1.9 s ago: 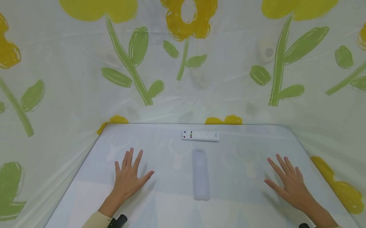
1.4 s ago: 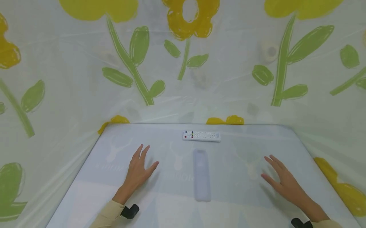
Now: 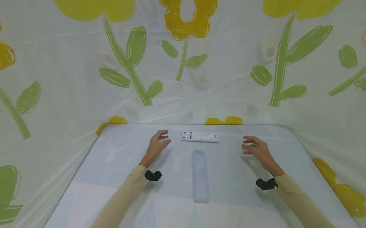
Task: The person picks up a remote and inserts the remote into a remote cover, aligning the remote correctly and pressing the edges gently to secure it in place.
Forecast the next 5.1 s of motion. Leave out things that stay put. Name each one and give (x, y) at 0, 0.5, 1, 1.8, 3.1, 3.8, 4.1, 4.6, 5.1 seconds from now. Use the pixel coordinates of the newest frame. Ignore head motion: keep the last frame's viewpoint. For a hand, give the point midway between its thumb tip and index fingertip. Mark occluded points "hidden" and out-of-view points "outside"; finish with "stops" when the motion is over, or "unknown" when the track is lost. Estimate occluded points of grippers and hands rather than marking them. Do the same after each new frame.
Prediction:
white remote control: (200, 137) (200, 137) (200, 137) (200, 136) (199, 130) stops
left hand: (168, 136) (174, 133) (180, 132) (183, 136) (180, 132) (179, 129) (180, 129) (180, 128) (179, 123)
right hand: (243, 141) (232, 137) (220, 134) (214, 137) (215, 131) (216, 129) (217, 129) (219, 129) (218, 132)

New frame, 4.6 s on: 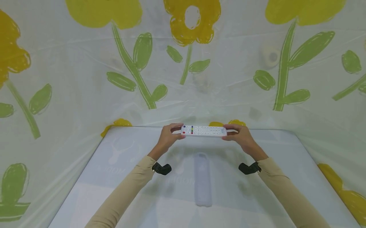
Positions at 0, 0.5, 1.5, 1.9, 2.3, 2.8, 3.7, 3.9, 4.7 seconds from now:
left hand: (183, 131) (182, 126) (185, 120) (188, 120) (189, 120) (194, 123) (200, 131) stops
right hand: (222, 132) (221, 136) (212, 142) (209, 142) (210, 139) (209, 137) (212, 131) stops

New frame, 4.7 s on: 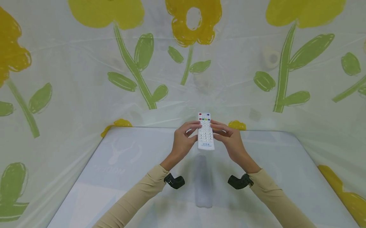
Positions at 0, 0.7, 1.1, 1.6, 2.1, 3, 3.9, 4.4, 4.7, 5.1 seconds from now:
white remote control: (205, 131) (209, 131) (211, 129) (210, 127) (210, 128) (209, 130) (208, 134) (208, 136) stops

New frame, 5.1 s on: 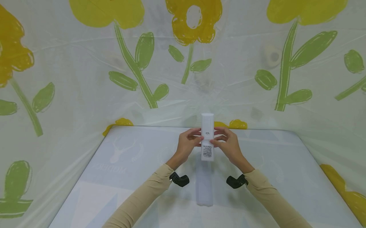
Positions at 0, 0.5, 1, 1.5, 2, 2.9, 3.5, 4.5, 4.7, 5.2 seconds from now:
white remote control: (208, 137) (207, 140) (206, 142) (206, 144) (205, 145) (204, 147) (202, 147) stops
left hand: (202, 134) (202, 136) (201, 138) (200, 140) (201, 142) (199, 145) (197, 145) stops
right hand: (211, 134) (211, 136) (210, 139) (209, 141) (209, 142) (207, 144) (203, 159) (205, 166) (206, 167) (207, 168)

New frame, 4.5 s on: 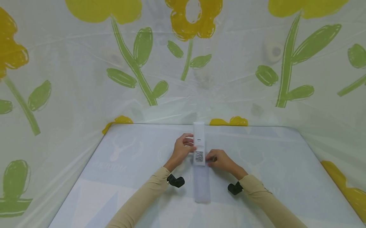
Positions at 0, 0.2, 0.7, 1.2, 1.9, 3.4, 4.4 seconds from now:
white remote control: (199, 144) (199, 144) (200, 144) (203, 144) (204, 145) (205, 135) (211, 123)
translucent remote cover: (201, 177) (201, 177) (201, 177) (201, 177) (203, 177) (204, 169) (206, 159)
left hand: (194, 142) (194, 142) (195, 142) (198, 142) (197, 145) (197, 141) (200, 135)
right hand: (205, 164) (206, 165) (208, 166) (208, 163) (204, 149) (206, 138) (215, 122)

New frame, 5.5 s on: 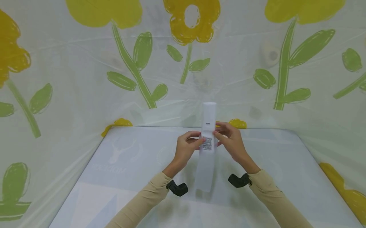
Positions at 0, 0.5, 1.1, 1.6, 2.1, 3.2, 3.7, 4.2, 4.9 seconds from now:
right hand: (213, 129) (214, 138) (215, 146) (215, 148) (215, 148) (220, 126) (219, 126) (219, 129) (216, 135)

